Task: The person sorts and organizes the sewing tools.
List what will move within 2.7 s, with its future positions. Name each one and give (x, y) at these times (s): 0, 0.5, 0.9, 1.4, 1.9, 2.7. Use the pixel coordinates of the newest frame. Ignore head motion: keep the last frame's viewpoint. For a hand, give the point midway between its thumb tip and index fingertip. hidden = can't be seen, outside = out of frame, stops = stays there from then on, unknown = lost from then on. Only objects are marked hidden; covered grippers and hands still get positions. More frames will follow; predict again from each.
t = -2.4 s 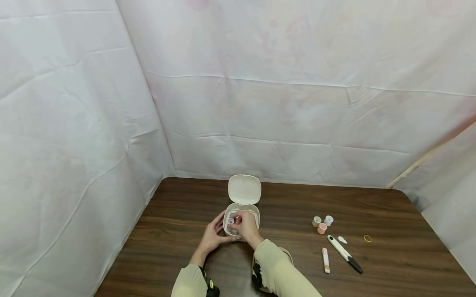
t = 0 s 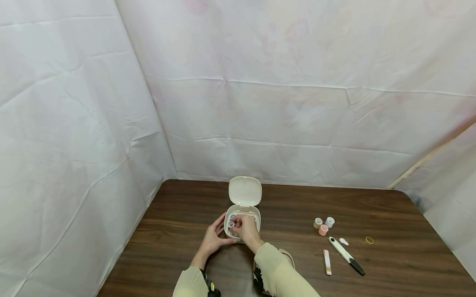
right hand: (230, 227) (230, 227) (230, 227) (234, 226) (246, 227) (268, 233)

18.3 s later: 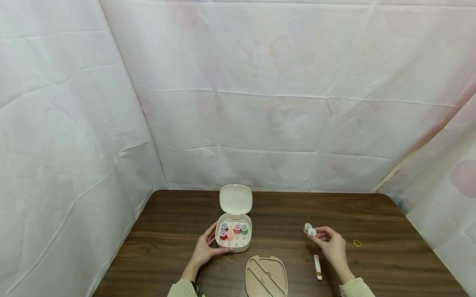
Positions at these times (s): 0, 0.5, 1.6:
white thread spool: (312, 233) (299, 234) (268, 229)
right hand: (312, 236) (299, 237) (268, 232)

